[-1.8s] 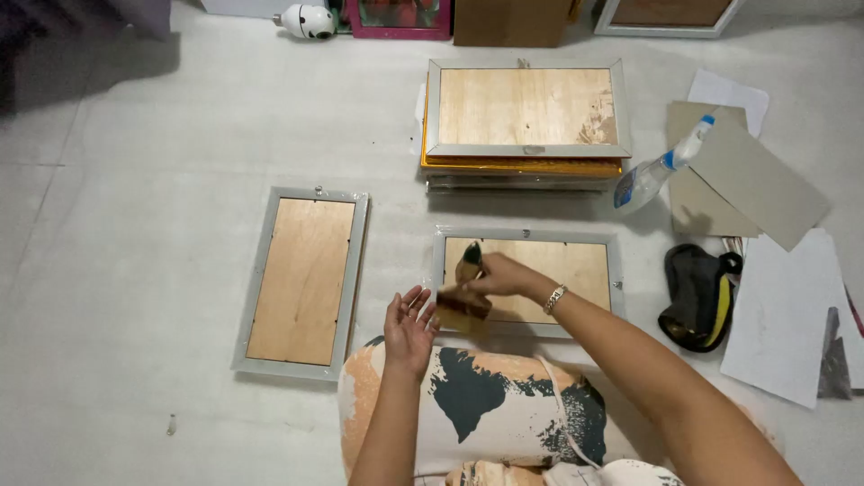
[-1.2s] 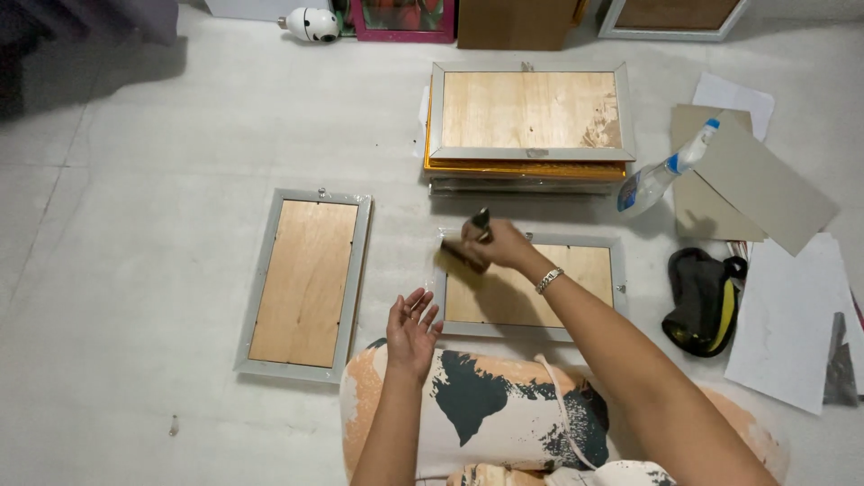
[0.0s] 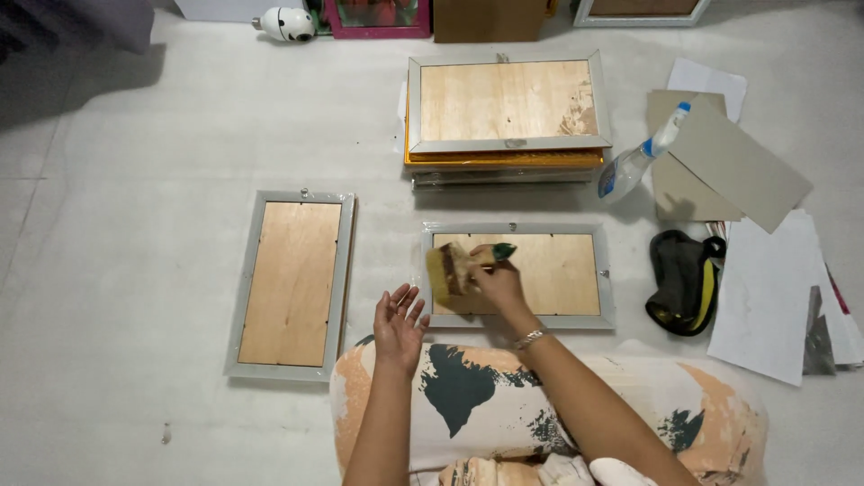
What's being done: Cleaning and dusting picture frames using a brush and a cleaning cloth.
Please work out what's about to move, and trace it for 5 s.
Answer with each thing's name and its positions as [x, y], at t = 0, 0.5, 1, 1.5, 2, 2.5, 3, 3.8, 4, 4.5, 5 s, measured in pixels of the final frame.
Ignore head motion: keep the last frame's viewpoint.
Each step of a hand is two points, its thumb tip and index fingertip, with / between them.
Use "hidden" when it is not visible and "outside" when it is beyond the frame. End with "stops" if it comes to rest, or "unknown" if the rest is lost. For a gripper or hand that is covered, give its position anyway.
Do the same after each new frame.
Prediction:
gold picture frame: [514, 275] [514, 275] [514, 275] [514, 275] [514, 275] [519, 264] [525, 247] [518, 265] [513, 267] stops
wide paintbrush: [466, 267] [533, 273] [570, 292] [647, 252] [646, 246] [646, 246] [646, 246] [646, 246] [646, 246] [634, 254] [652, 276]
left hand: [385, 292]/[406, 286] [387, 290]/[407, 285] [392, 289]/[410, 285] [417, 280]/[413, 279] [429, 282]/[416, 278] [427, 289]/[419, 269] [422, 279]/[410, 254] [417, 276]/[409, 264] [418, 274]/[411, 283] [429, 285]/[415, 288] [433, 289]/[411, 283]
right hand: [463, 270]/[471, 261] [528, 276]/[536, 274] [576, 292]/[576, 276] [647, 270]/[631, 267] [612, 280]/[610, 267] [612, 267]/[618, 249] [640, 247]/[638, 236] [608, 267]/[615, 248] [601, 269]/[608, 250] [617, 293]/[650, 280] [644, 261]/[653, 266]

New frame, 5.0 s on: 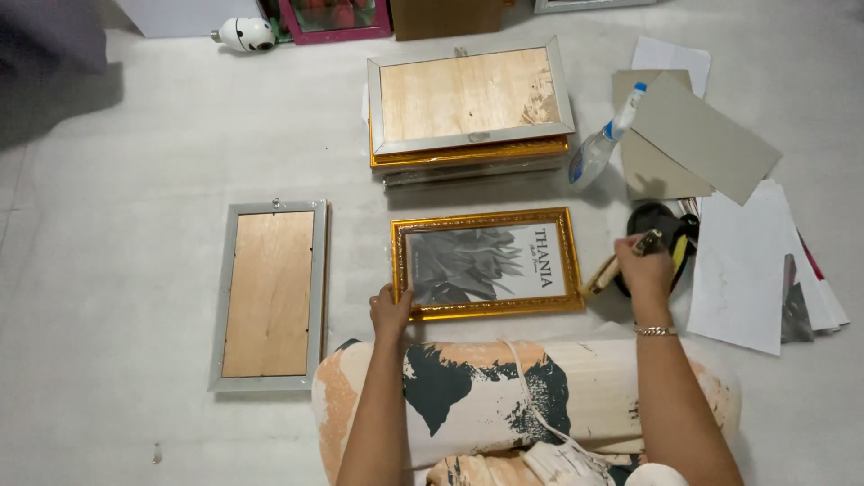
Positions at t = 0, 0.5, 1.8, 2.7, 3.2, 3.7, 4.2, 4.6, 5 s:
wide paintbrush: [618, 263] [573, 279] [450, 290] [410, 255] [445, 243] [531, 279] [498, 273] [511, 201] [459, 256]
left hand: [412, 292]/[391, 286] [413, 290]/[392, 286] [382, 291]/[369, 293] [365, 287]/[366, 287] [401, 275]/[395, 278] [395, 277]/[396, 281] stops
right hand: [616, 248]/[625, 252] [554, 277]/[550, 264] [456, 302]/[451, 288] [408, 259]/[413, 246] [454, 249]/[450, 230] [532, 294]/[529, 278] [507, 284]/[499, 269] [510, 214]/[512, 195] [456, 265]/[459, 246]

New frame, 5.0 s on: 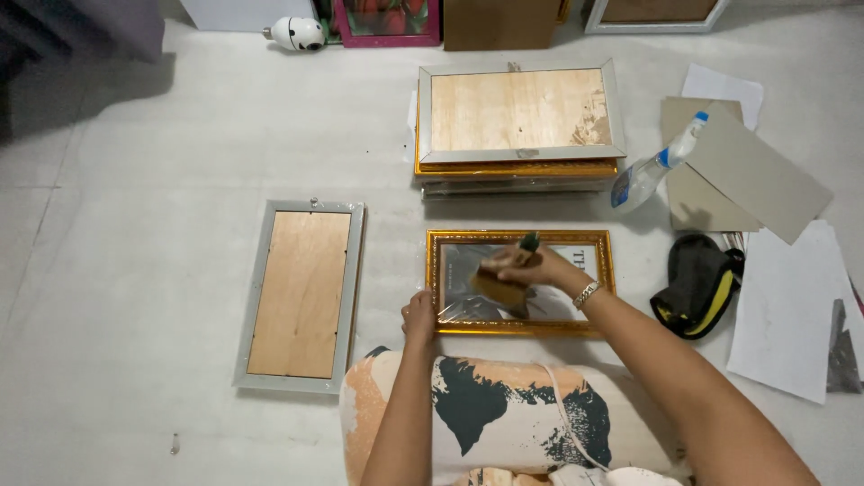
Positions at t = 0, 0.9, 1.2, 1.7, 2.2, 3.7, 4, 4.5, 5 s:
wide paintbrush: [506, 271] [468, 285] [458, 223] [522, 242] [485, 267] [636, 289] [573, 275] [614, 247] [596, 235]
left hand: [428, 286]/[427, 292] [421, 287]/[424, 298] [410, 288]/[425, 300] [414, 290]/[427, 302] stops
right hand: [491, 277]/[495, 258] [462, 306]/[457, 286] [447, 230]/[454, 217] [501, 241]/[515, 228] [479, 267]/[477, 245] [620, 292]/[618, 267] [560, 275]/[560, 252] [616, 241]/[620, 253] [582, 225]/[582, 223]

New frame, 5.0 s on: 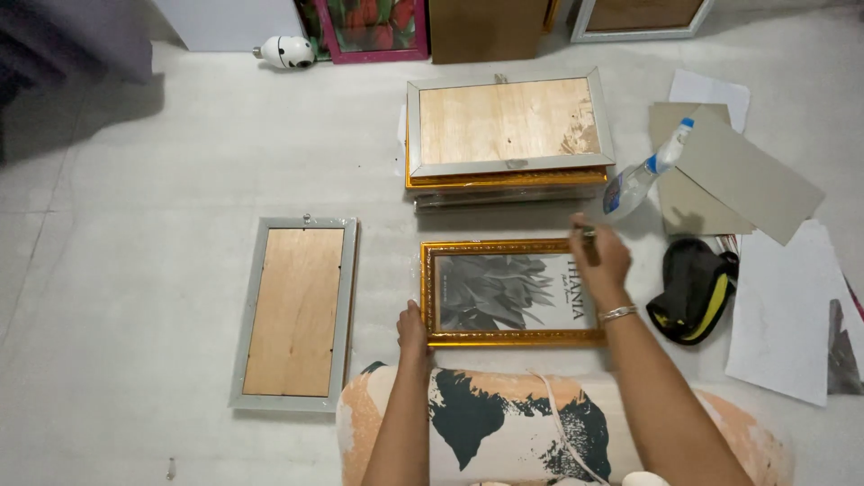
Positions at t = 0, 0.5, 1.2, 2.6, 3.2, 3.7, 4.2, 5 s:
wide paintbrush: [587, 243] [496, 260] [453, 306] [589, 318] [541, 318] [515, 281] [490, 267] [440, 303]
right hand: [573, 234]/[574, 231] [479, 249]/[488, 242] [443, 295]/[447, 277] [576, 311]/[577, 293] [537, 319]/[531, 306] [505, 281]/[507, 261] [490, 267]/[489, 246] [443, 316]/[441, 303]

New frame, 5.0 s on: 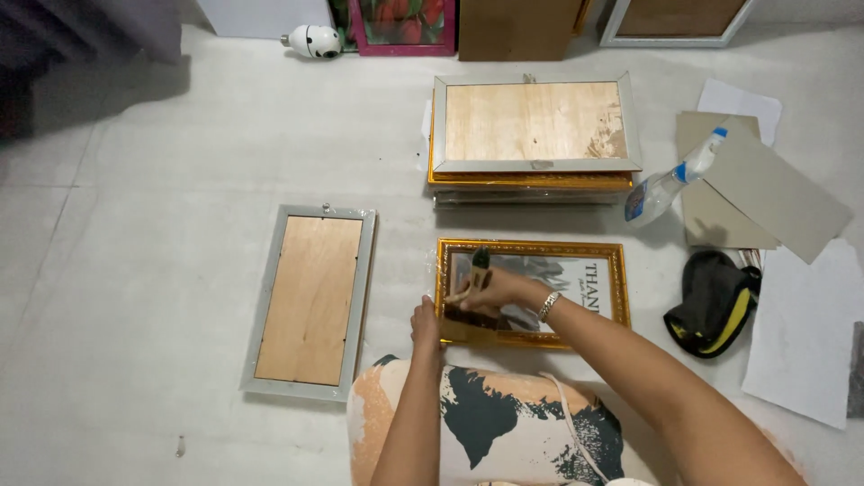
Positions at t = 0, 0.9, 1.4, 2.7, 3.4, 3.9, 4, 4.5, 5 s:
wide paintbrush: [471, 296] [471, 218] [586, 251] [677, 286] stops
clear spray bottle with blue nozzle: [667, 184] [667, 184] [667, 184] [667, 184] [694, 242] [693, 330] [677, 333] [594, 314] [683, 196]
right hand: [463, 312]/[461, 299] [454, 220]/[463, 205] [564, 242]/[574, 232] [665, 232]/[665, 215] [720, 206]/[745, 166] [612, 295]/[637, 295] [599, 295]/[622, 300] [544, 283]/[557, 283] [686, 177]/[716, 171]

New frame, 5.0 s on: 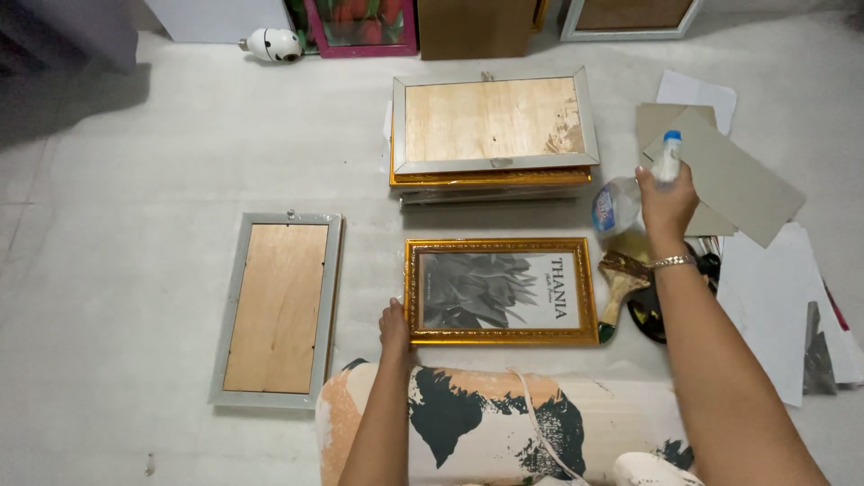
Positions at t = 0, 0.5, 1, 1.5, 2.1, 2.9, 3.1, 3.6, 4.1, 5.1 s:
black and yellow cleaning cloth: [656, 301] [673, 293] [702, 288] [473, 322] [535, 322] [469, 304] [538, 301] [479, 311] [536, 292] [533, 297]
right hand: [639, 172]/[667, 165] [667, 268]/[693, 239] [727, 275]/[726, 264] [458, 336]/[452, 305] [546, 327]/[526, 309] [464, 300]/[453, 279] [538, 288]/[537, 272] [455, 302]/[459, 281] [532, 284]/[514, 258] [542, 295]/[530, 273]

